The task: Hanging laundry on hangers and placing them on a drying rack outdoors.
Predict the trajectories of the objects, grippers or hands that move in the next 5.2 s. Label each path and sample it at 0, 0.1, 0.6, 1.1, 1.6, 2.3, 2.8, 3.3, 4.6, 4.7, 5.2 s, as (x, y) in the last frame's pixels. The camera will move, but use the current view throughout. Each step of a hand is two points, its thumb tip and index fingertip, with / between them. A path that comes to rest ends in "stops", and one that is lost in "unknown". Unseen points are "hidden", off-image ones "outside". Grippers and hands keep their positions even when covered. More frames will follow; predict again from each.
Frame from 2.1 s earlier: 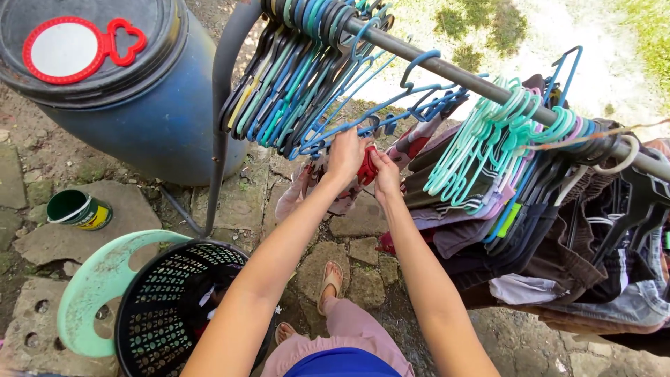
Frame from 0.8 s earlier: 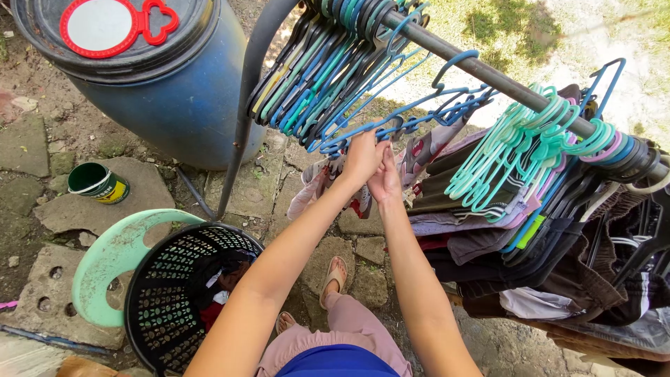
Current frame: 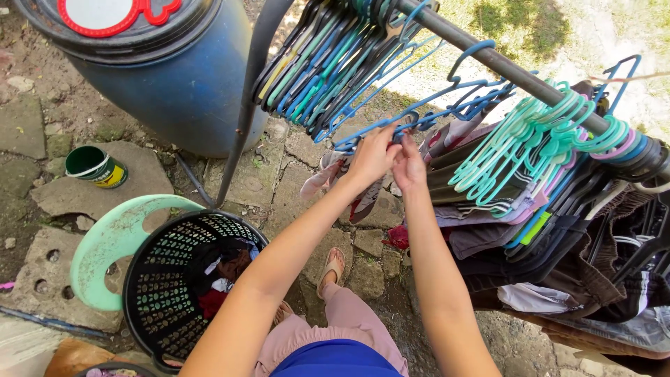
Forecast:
red, white and gray cartoon-print underwear: (366, 197) (372, 191) (367, 166) stops
red, white and gray cartoon-print underwear: (221, 284) (221, 284) (221, 284) (221, 284) (219, 288) (144, 346) (128, 360) (142, 333) (150, 333) (152, 333) (137, 344)
blue plastic clip hanger: (429, 108) (411, 103) stops
left hand: (395, 143)/(391, 121) (389, 160)/(394, 134) (164, 275)/(164, 267) (225, 313)/(225, 313) (222, 278)/(233, 282) (142, 333)/(137, 353) outside (127, 327)/(125, 328) (113, 323)/(115, 326) (110, 326)/(114, 335) (99, 365)/(102, 316)
right hand: (406, 136)/(402, 130) (409, 137)/(407, 130) (318, 211)/(325, 208) (224, 260)/(229, 251) (220, 266)/(222, 259) (198, 337)/(175, 290) (171, 333)/(173, 301) (167, 352)/(183, 290) (154, 309)/(150, 309) (157, 299)/(152, 300) (141, 312)/(140, 296)

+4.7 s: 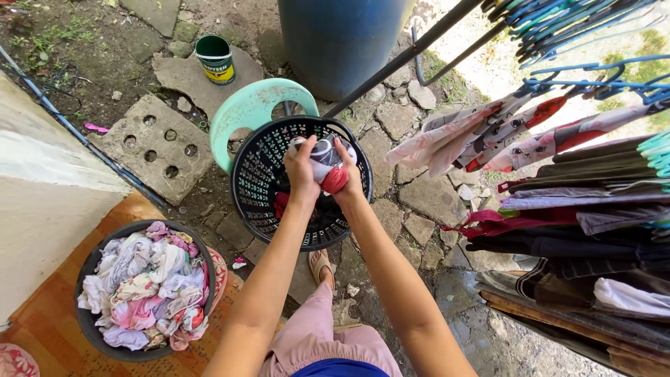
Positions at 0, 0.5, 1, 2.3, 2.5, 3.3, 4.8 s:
red, white and gray cartoon-print underwear: (327, 163) (332, 157) (341, 140) outside outside (456, 260) (537, 258)
left hand: (311, 137)/(307, 147) (328, 147)/(321, 122) (348, 161)/(342, 159) outside outside (421, 133)/(418, 143) (442, 277)/(449, 273)
right hand: (338, 140)/(330, 141) (336, 138)/(340, 127) (335, 125)/(341, 119) outside outside (530, 347)/(545, 335) outside

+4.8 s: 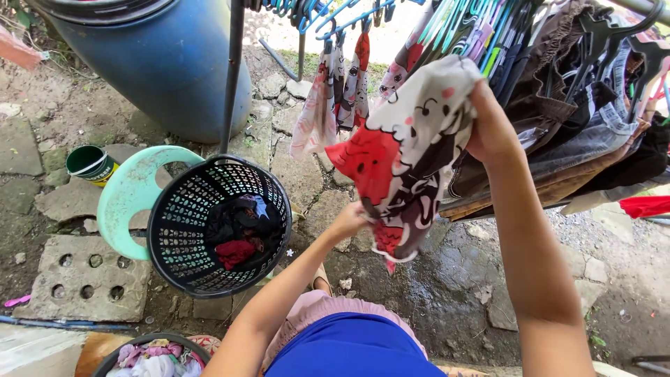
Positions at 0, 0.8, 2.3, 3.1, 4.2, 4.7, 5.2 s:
red, white and gray cartoon-print underwear: (406, 157) (343, 191) (333, 184) (340, 194) (317, 155) (330, 175) (349, 167)
left hand: (374, 220)/(379, 213) (345, 175)/(347, 146) (322, 177)/(317, 162) (338, 184)/(347, 178) (214, 106)/(216, 98) (357, 148)/(366, 124) (341, 159)/(350, 152)
right hand: (484, 77)/(447, 74) (364, 180)/(355, 184) (343, 183)/(332, 166) (342, 179)/(332, 179) (430, 139)/(421, 164) (364, 160)/(361, 152) (355, 158)/(347, 150)

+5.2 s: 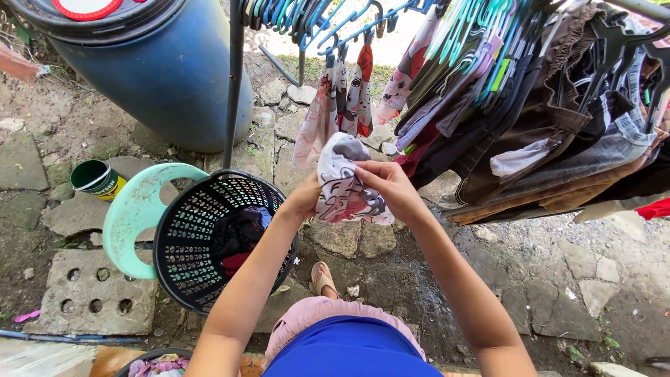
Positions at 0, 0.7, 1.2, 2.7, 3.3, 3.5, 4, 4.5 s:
red, white and gray cartoon-print underwear: (351, 183) (328, 169) (299, 149) (316, 113) (343, 127) (352, 128) stops
left hand: (343, 175)/(351, 167) (256, 101)/(265, 98) (224, 49)/(228, 53) (227, 66)/(223, 62) (341, 109)/(343, 96) (359, 112)/(359, 109) (361, 105)/(362, 104) (362, 90)/(365, 96)
right hand: (357, 175)/(348, 167) (374, 194)/(382, 176) (364, 181)/(359, 165) (401, 119)/(403, 114) (377, 99)/(383, 77) (377, 101)/(380, 79) (384, 108)/(382, 109) (381, 109)/(383, 92)

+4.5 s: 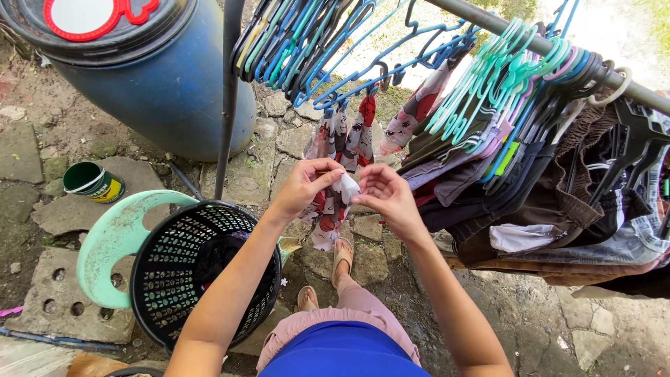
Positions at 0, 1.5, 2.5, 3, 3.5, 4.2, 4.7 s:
red, white and gray cartoon-print underwear: (335, 204) (380, 164) (387, 162) (383, 173) (390, 137) stops
blue plastic clip hanger: (394, 63) (412, 69) (403, 80) (402, 83) (402, 71) stops
left hand: (339, 174)/(343, 178) (420, 92)/(415, 80) (414, 89)/(412, 88) (414, 101)/(409, 86) (316, 126)/(319, 111) (200, 298)/(193, 295) (249, 296)/(239, 283)
right hand: (358, 198)/(363, 177) (417, 116)/(416, 117) (416, 106)/(416, 103) (415, 99)/(414, 95) (407, 122)/(409, 115) (249, 240)/(258, 231) (238, 250)/(241, 241)

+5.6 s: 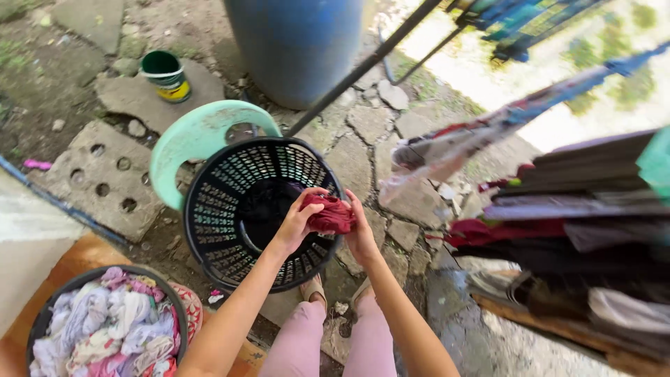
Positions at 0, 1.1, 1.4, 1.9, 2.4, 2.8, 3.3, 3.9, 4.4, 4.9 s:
dark red underwear: (330, 215) outside outside outside (551, 371) (515, 362) (524, 373) (442, 280) (489, 246) (451, 212)
left hand: (320, 208)/(324, 196) outside outside outside (466, 259)/(464, 260) (404, 238)/(406, 244) (484, 318)/(479, 278) (415, 217)/(424, 216) (458, 171)/(461, 163) (475, 144)/(485, 139)
right hand: (355, 203)/(345, 193) outside outside outside outside outside outside (621, 280)/(629, 252) (649, 254)/outside (541, 171)/(540, 153)

